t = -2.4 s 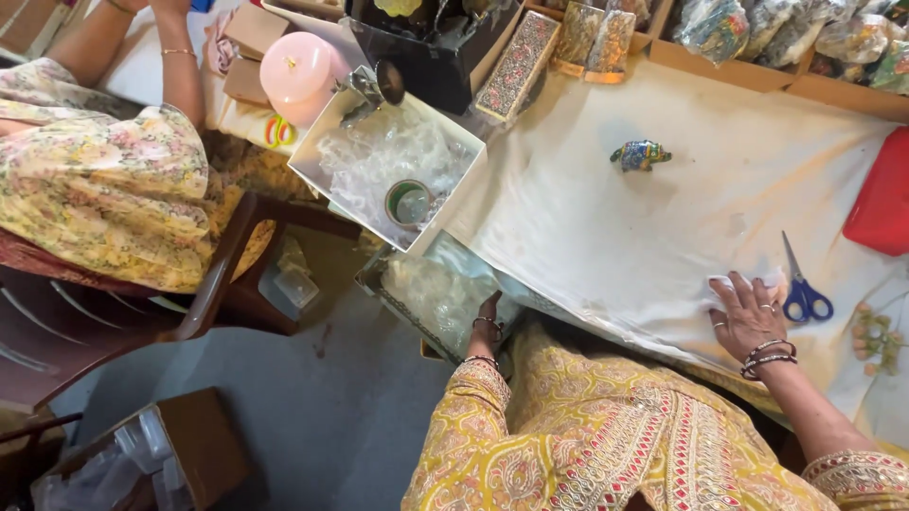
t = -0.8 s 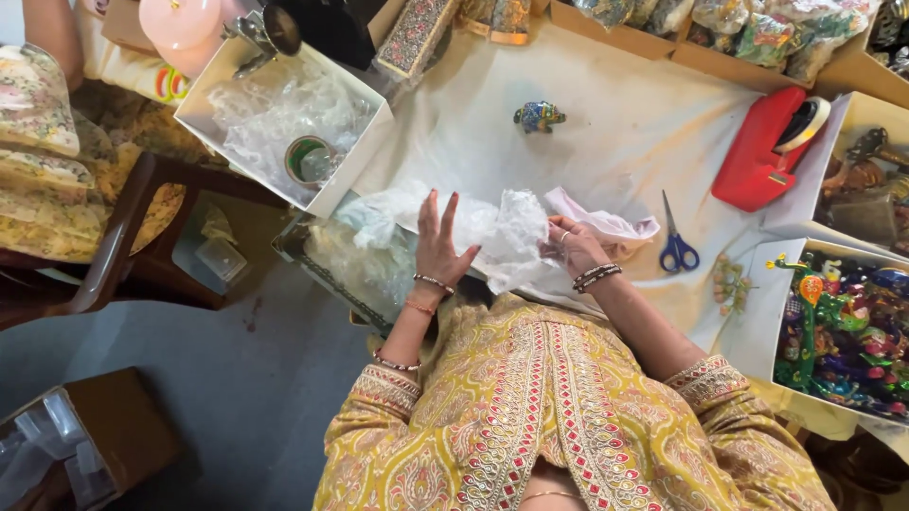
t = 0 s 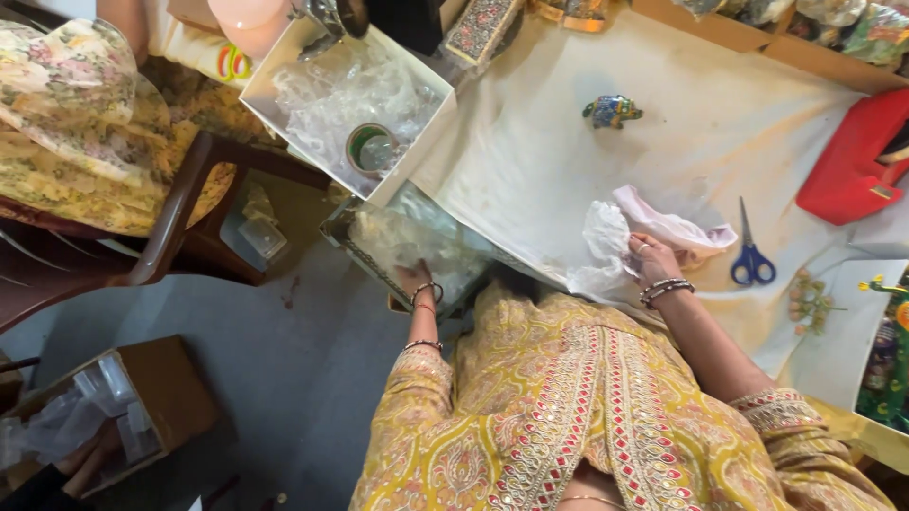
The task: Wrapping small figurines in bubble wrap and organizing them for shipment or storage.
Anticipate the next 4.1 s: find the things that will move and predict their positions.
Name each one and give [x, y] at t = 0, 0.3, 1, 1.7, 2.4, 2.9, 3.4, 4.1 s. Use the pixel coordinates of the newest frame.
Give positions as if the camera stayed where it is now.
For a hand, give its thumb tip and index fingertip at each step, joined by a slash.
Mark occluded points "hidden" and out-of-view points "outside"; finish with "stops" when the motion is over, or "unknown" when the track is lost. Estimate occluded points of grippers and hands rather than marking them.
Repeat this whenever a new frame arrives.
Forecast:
clear bubble wrap sheet: [605, 244] [603, 244] [568, 253] [554, 247] [552, 234] [595, 218] [593, 228] [632, 208]
pale pink cloth: [675, 227] [675, 227] [675, 235] [773, 242] [763, 241] [804, 228] [783, 240] [783, 240]
left hand: [423, 253]/[400, 256] [435, 251]/[419, 243] [565, 247]/[552, 244] [549, 242]/[546, 232] [540, 229]/[538, 224] [592, 216]/[584, 223] [596, 214]/[597, 199] [602, 199]/[605, 191]
right hand: [631, 237]/[629, 235] [629, 238]/[625, 235] [627, 242]/[634, 218] [781, 258]/[809, 229] [757, 254]/[761, 231] [723, 232]/[757, 205] [683, 210]/[664, 214] [667, 222]/[663, 215]

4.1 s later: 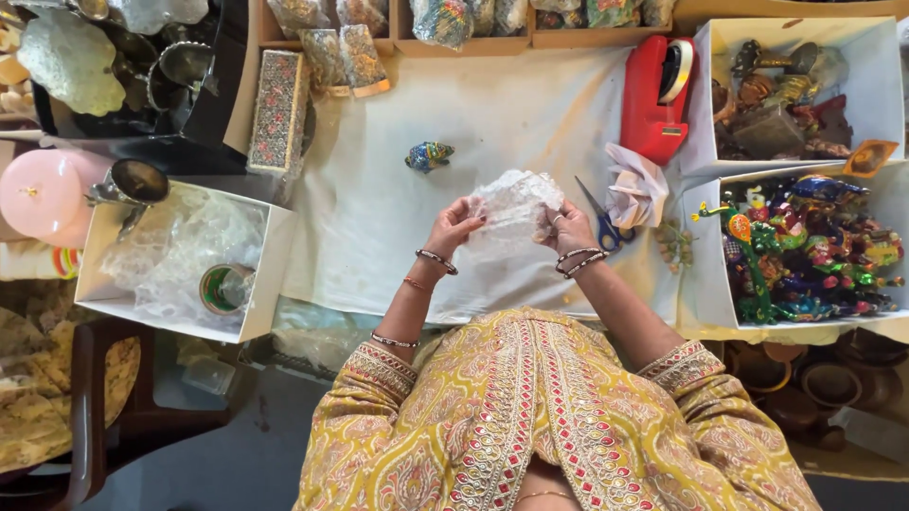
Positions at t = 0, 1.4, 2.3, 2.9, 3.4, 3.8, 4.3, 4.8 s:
clear bubble wrap sheet: [511, 210] [508, 241] [511, 244] [513, 239] [526, 234] [522, 208] [468, 184] [461, 227]
left hand: [480, 216]/[481, 207] [508, 215]/[508, 211] [517, 223]/[510, 223] [517, 227]/[515, 227] [505, 207]/[506, 186] [501, 192]/[509, 193] [476, 180]/[485, 177] [524, 257]/[522, 240]
right hand: [547, 208]/[541, 203] [531, 216]/[522, 213] [533, 210]/[526, 212] [534, 221]/[532, 212] [573, 198]/[573, 194] [566, 200]/[553, 198] [546, 206]/[545, 200] [510, 232]/[504, 220]

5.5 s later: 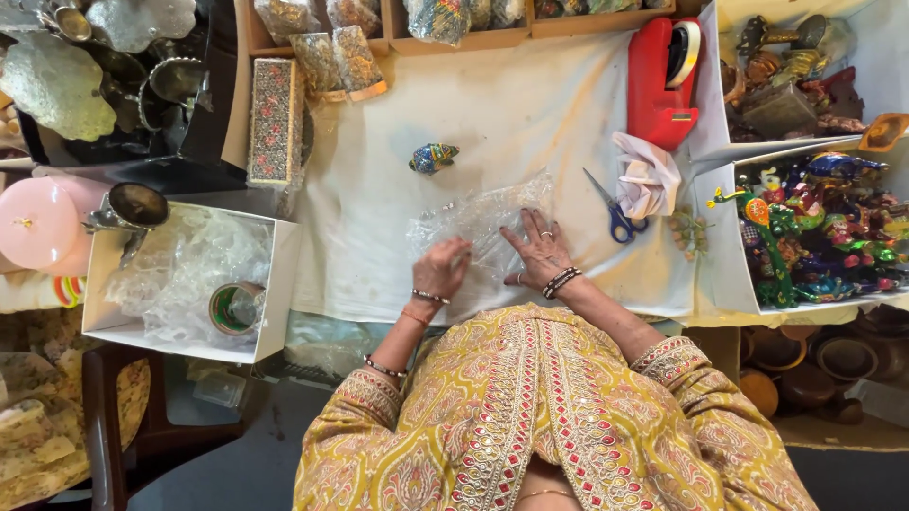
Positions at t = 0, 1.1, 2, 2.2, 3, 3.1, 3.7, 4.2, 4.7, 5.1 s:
colorful painted elephant figurine: [432, 158] [432, 158] [432, 158] [432, 158] [432, 158] [432, 158] [432, 158] [428, 157] [514, 227] [532, 216]
clear bubble wrap sheet: [483, 224] [508, 208] [513, 209] [510, 209] [510, 210] [511, 209] [496, 216] stops
left hand: [472, 257]/[473, 251] [501, 259]/[504, 230] [501, 253]/[501, 243] [499, 251]/[502, 241] [488, 252]/[489, 251] [486, 254]/[487, 253] [428, 253]/[429, 247] [442, 171]/[419, 146] [511, 240]/[504, 219] [510, 242]/[503, 211]
right hand: [507, 285]/[502, 228] [527, 245]/[518, 226] [579, 211]/[582, 208] [528, 232]/[526, 229] [523, 247]/[535, 253] [522, 240]/[536, 248] [524, 249]/[519, 225] [519, 255]/[519, 225] [511, 255]/[523, 214] [530, 225]/[533, 204]

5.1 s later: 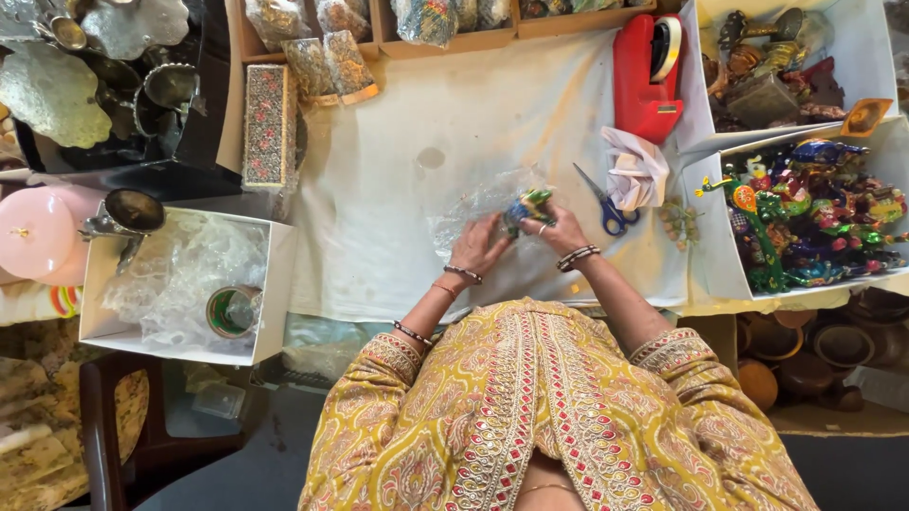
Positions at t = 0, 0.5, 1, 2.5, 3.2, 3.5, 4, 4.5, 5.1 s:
colorful painted elephant figurine: [525, 212] [583, 240] [596, 242] stops
clear bubble wrap sheet: [490, 210] [501, 214] [487, 193] [494, 189] [501, 192] [503, 195] [508, 200] stops
left hand: [505, 240]/[497, 209] [498, 233]/[504, 225] [477, 200]/[496, 204] [496, 220]/[496, 203] [497, 245]/[499, 208] [486, 226]/[455, 200] [506, 233]/[502, 233] [482, 262]/[471, 249] [509, 259]/[516, 216]
right hand: [524, 222]/[527, 201] [580, 248]/[584, 232] [562, 224]/[575, 205] [527, 222]/[529, 215] [512, 214]/[507, 194] [506, 243]/[503, 195] [522, 222]/[518, 193] [514, 253]/[509, 198] [542, 221]/[545, 190]

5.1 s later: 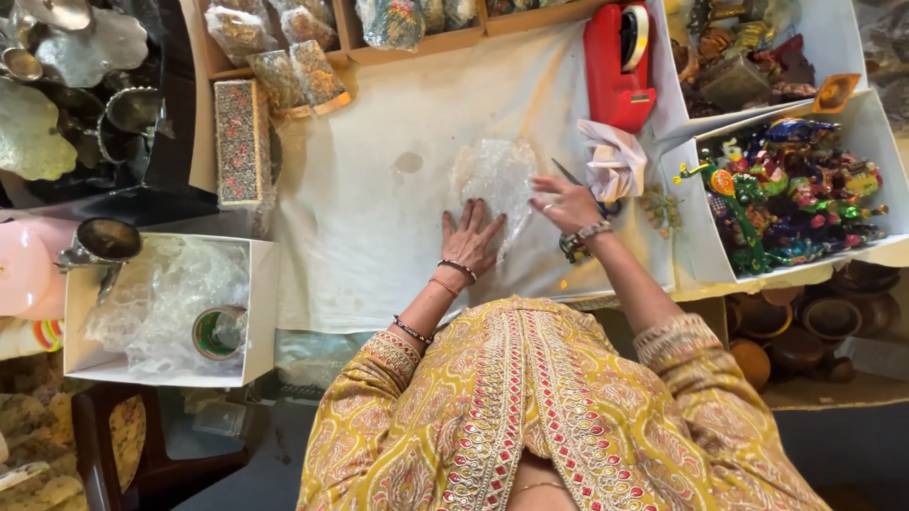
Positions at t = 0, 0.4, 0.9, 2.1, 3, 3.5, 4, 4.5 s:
colorful painted elephant figurine: [578, 244] [577, 234] [547, 212] [491, 197] [508, 192] [487, 195] [489, 198] [497, 202]
left hand: [499, 256]/[503, 212] [515, 266]/[513, 216] [514, 268]/[511, 215] [503, 276]/[508, 256] [496, 176]/[488, 181] [473, 168]/[469, 169] [490, 164]/[472, 143] [491, 188]/[496, 178]
right hand: [528, 216]/[529, 185] [571, 253]/[575, 214] [535, 229]/[547, 199] [484, 204]/[500, 177] [528, 192]/[545, 171] [503, 207]/[489, 191] [508, 207]/[481, 192] [501, 205]/[491, 196]

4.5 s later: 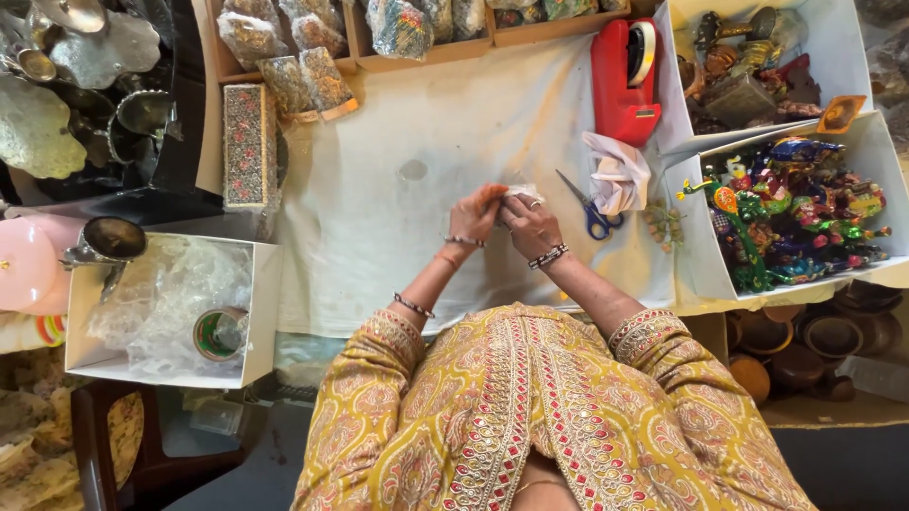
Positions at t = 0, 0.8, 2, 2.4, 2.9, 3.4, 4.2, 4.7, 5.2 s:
clear bubble wrap sheet: [514, 199] [504, 208] [489, 217] [489, 219] [498, 210] [506, 211] [506, 210] [506, 208] [513, 213]
left hand: [499, 199]/[504, 189] [489, 230]/[507, 217] [477, 267]/[487, 257] [461, 240]/[455, 200] [492, 234]/[498, 231] [504, 218]/[505, 215] [503, 223]/[499, 214] [511, 223]/[487, 186] [512, 243]/[505, 202]
right hand: [508, 216]/[499, 207] [526, 207]/[507, 185] [515, 220]/[498, 203] [517, 221]/[500, 204] [515, 222]/[497, 204] [504, 235]/[498, 195] [512, 218]/[496, 204] [512, 218]/[507, 197] [515, 236]/[526, 182]

